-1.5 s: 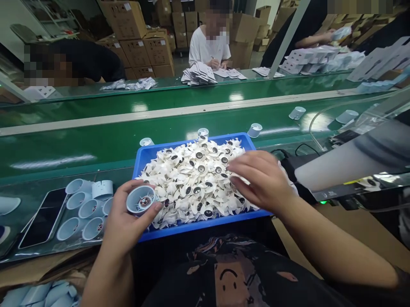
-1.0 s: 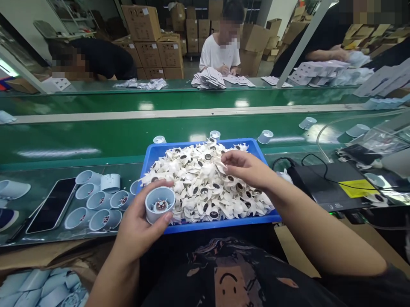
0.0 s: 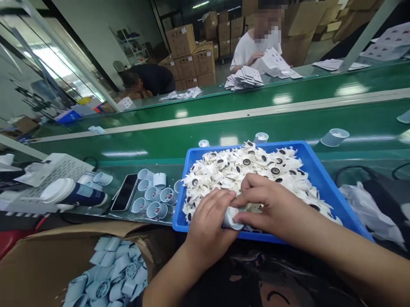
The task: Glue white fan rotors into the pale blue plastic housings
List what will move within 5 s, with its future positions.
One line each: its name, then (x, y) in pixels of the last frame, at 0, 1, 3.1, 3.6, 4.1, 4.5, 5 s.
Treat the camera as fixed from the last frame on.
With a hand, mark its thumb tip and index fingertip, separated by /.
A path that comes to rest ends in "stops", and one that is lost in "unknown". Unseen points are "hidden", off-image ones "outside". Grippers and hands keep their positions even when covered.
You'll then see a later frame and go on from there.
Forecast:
pale blue plastic housing: (232, 218) (166, 147) (200, 148) stops
pale blue plastic housing: hidden hidden (301, 229) (247, 198) (210, 193) (202, 198) (230, 214)
white fan rotor: (234, 216) (167, 146) hidden hidden hidden hidden hidden
left hand: (233, 212)/(239, 195) (170, 148)/(165, 143) (320, 228)/(314, 219) (263, 208)/(255, 190) (224, 201)/(212, 183) (218, 207)/(207, 187) (241, 229)/(234, 196)

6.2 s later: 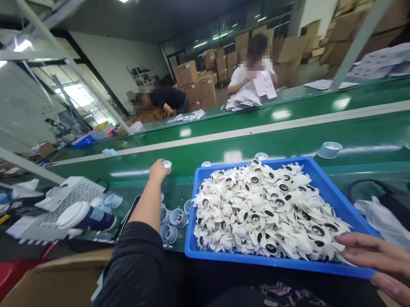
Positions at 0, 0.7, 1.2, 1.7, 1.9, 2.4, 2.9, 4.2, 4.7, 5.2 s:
pale blue plastic housing: (167, 166) (178, 167) stops
pale blue plastic housing: hidden (156, 196) (200, 212) (293, 246) (299, 248) (277, 232) (184, 229) (235, 225) (158, 174) (210, 177)
white fan rotor: hidden hidden hidden hidden hidden hidden hidden (236, 224) (158, 171) (209, 177)
left hand: (174, 160)/(170, 161) (159, 194)/(151, 194) unknown

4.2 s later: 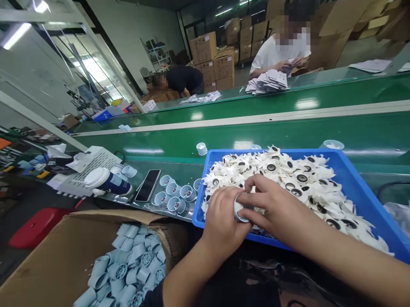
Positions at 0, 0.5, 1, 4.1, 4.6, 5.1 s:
pale blue plastic housing: (241, 207) (170, 152) (221, 160) (195, 146) stops
white fan rotor: (242, 206) (170, 149) (220, 160) (194, 143) stops
left hand: (247, 213)/(255, 195) (177, 145)/(170, 147) (231, 161)/(241, 141) (150, 287)/(146, 276) unknown

